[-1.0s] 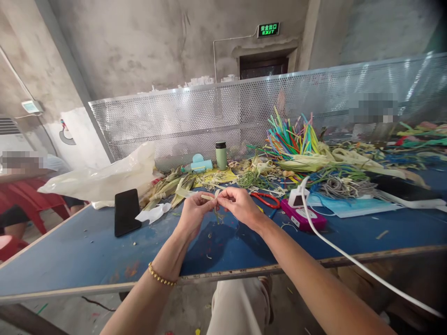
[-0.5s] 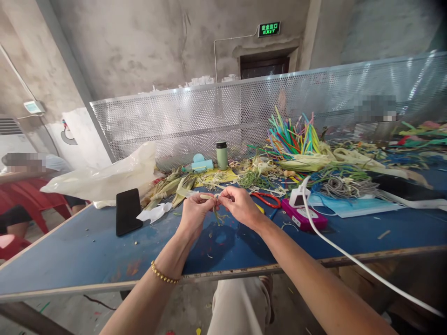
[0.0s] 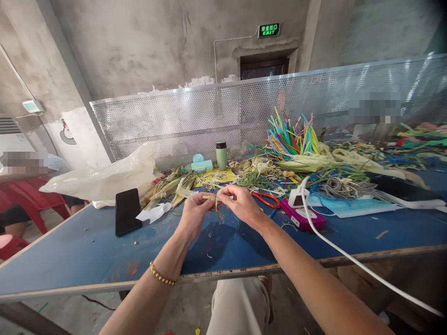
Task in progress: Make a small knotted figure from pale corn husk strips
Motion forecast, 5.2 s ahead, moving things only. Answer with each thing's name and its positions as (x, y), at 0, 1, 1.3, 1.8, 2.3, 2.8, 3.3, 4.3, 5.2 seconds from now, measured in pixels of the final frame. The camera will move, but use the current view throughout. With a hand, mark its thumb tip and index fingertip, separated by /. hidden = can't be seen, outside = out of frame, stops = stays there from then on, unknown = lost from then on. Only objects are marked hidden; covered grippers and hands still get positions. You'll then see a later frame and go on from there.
knotted corn husk figure: (217, 201) (214, 200) (206, 194) (217, 189) (216, 195) (211, 194) (219, 201) stops
left hand: (218, 199)/(218, 199) (215, 197)/(214, 197) (206, 192)/(205, 191) (218, 198)/(217, 196) (216, 197)/(217, 200) (215, 196)/(217, 198) (221, 198)/(222, 211) (225, 205)/(228, 208) (220, 210)/(221, 217)
right hand: (220, 195)/(220, 199) (221, 194)/(219, 198) (221, 193)/(221, 201) (218, 197)/(220, 202) (215, 206)/(224, 211) (226, 192)/(223, 191) (223, 192)/(227, 200) (223, 196)/(227, 202) (217, 201)/(225, 208)

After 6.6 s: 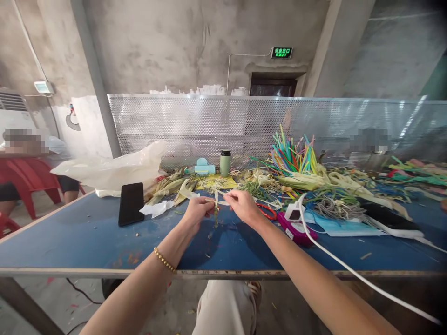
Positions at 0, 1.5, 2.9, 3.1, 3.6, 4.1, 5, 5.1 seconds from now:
knotted corn husk figure: (217, 204) (217, 190) (220, 190) (222, 189) (221, 192) stops
left hand: (218, 204)/(217, 204) (220, 189)/(218, 189) (226, 192)/(223, 193) (226, 190)/(223, 190) (224, 189)/(222, 192) (224, 190)/(221, 196) (226, 196)/(225, 197) (226, 195)/(227, 195)
right hand: (225, 197)/(226, 205) (221, 185)/(221, 189) (226, 181)/(227, 190) (224, 187)/(225, 192) stops

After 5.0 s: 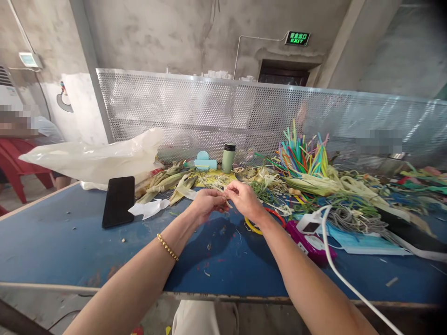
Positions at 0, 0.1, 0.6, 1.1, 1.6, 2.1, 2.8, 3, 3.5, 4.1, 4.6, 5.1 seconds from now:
left hand: (229, 201)/(228, 201) (230, 200)/(231, 200) (227, 196)/(224, 200) (228, 195)/(227, 200) (225, 194)/(223, 193) (227, 193)/(221, 197) (219, 193)/(222, 193) (221, 194)/(223, 193) (229, 198)/(227, 192) (230, 193)/(227, 194) (228, 197)/(227, 198) (229, 195)/(225, 200)
right hand: (226, 191)/(227, 195) (226, 190)/(228, 195) (222, 189)/(224, 194) (224, 189)/(226, 194) (222, 192)/(225, 198) (225, 194)/(225, 199) (227, 192)/(218, 190) (223, 194)/(219, 194) (225, 189)/(226, 191) (224, 188)/(226, 191) (224, 192)/(223, 188) (229, 180)/(228, 185)

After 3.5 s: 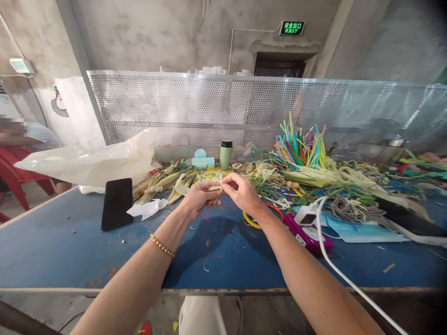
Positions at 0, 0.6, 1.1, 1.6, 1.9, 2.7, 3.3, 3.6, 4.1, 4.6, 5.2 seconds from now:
knotted corn husk figure: (219, 191) (222, 191) (224, 187) (222, 195) (208, 189) (216, 226) stops
pale tapered corn husk strip: hidden hidden hidden (232, 193) (232, 193) (227, 188) (211, 179) (214, 177) (218, 176) (226, 178) (223, 182)
left hand: (226, 193)/(224, 188) (227, 188)/(224, 190) (225, 193)/(224, 193) (226, 190)/(222, 196) (212, 183)/(207, 190) (224, 206)/(213, 212) (217, 190)/(212, 198) (223, 189)/(220, 197) (223, 191)/(217, 197) (221, 187)/(216, 193) (219, 189)/(215, 195)
right hand: (222, 185)/(223, 186) (221, 184)/(222, 186) (221, 187)/(220, 184) (226, 176)/(224, 180) (255, 164)/(252, 168) (226, 188)/(229, 194) (217, 195)/(219, 197) (223, 193)/(223, 197) (218, 186)/(222, 191) stops

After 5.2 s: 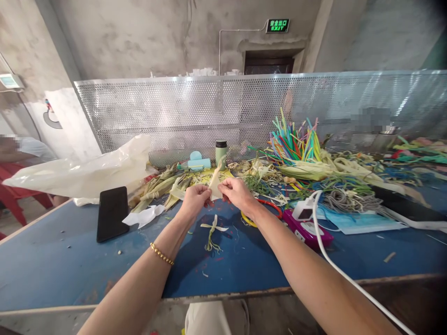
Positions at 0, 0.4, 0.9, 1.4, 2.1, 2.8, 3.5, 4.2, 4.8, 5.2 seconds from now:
pale tapered corn husk strip: (215, 184) (212, 181) (217, 174) (212, 194) (215, 202) (218, 204) (219, 204) (218, 201) stops
left hand: (215, 191)/(211, 197) (213, 191)/(204, 189) (216, 194)/(215, 187) (216, 199)/(214, 205) (213, 215)/(213, 217) (215, 219)/(213, 220) (211, 218)/(212, 219) (210, 216)/(212, 222) (211, 216)/(216, 219) (210, 216)/(217, 219)
right hand: (217, 188)/(220, 193) (214, 191)/(215, 189) (218, 192)/(215, 189) (215, 199)/(217, 201) (221, 212)/(220, 216) (225, 218)/(225, 219) (225, 217)/(222, 215) (227, 214)/(222, 219) (225, 214)/(223, 215) (222, 215)/(222, 216)

